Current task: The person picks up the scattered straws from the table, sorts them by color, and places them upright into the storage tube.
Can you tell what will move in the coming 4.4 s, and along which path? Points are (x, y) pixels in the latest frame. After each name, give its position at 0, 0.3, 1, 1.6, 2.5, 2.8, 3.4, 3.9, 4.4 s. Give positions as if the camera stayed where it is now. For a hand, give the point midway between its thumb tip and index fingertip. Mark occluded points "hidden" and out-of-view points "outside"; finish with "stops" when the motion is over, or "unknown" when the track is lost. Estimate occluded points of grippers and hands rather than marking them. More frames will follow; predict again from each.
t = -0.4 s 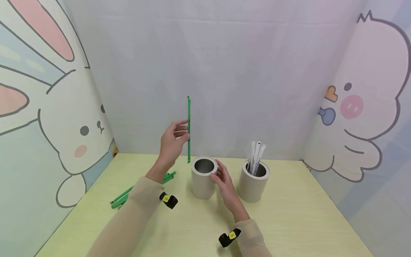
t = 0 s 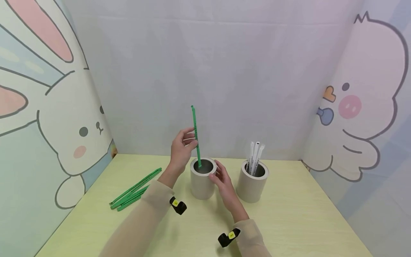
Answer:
green wrapped straw: (196, 137) (195, 145) (209, 159) stops
green wrapped straw: (146, 193) (146, 193) (146, 193) (146, 193) (147, 192) (147, 192) (155, 187) (167, 167) (175, 152)
left hand: (195, 135) (194, 143) (189, 149) (162, 172) (151, 190) (151, 190) (159, 182) (168, 162) (175, 147)

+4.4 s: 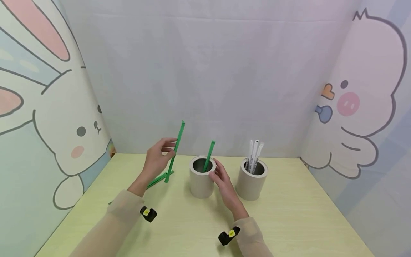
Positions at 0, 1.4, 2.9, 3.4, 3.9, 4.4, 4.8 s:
green wrapped straw: (175, 151) (199, 143) (200, 157) stops
green wrapped straw: (148, 188) (148, 188) (148, 188) (148, 188) (149, 186) (152, 184) (160, 169)
left hand: (174, 146) (198, 138) (158, 175) (150, 186) (150, 188) (153, 182) (160, 166)

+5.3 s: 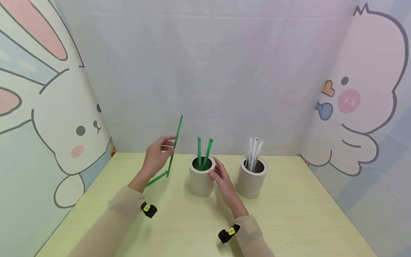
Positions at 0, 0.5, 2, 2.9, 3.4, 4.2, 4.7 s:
green wrapped straw: (175, 146) (188, 129) (198, 148) (199, 155) stops
left hand: (173, 144) (187, 128) (195, 144) (167, 156) (153, 176) (148, 184) (151, 183)

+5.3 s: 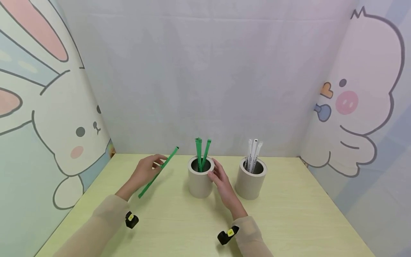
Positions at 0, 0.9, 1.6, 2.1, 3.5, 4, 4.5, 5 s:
green wrapped straw: (159, 172) (182, 139) (191, 135) (194, 144) (198, 157) stops
left hand: (162, 165) (180, 132) (189, 128) (192, 137) (161, 151) (148, 171) (141, 181) (141, 183)

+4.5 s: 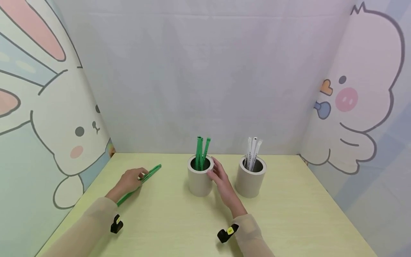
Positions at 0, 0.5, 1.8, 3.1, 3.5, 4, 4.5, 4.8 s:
green wrapped straw: (138, 186) (139, 186) (160, 168) (180, 137) (187, 129) (192, 138) (195, 146) (194, 156)
green wrapped straw: (136, 182) (136, 182) (159, 163) (157, 176) stops
left hand: (141, 181) (141, 182) (162, 162) (178, 133) (185, 126) (190, 134) (193, 143) (190, 146)

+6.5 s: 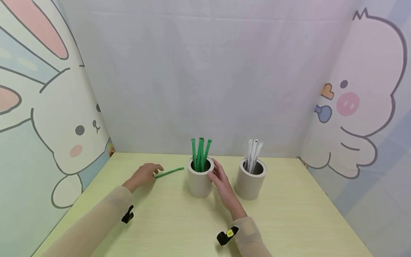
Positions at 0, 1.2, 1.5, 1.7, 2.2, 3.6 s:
green wrapped straw: (157, 176) (164, 165) (166, 157) (168, 151) (178, 136) (195, 146)
left hand: (156, 177) (163, 166) (164, 157) (166, 151) (176, 136) (194, 147)

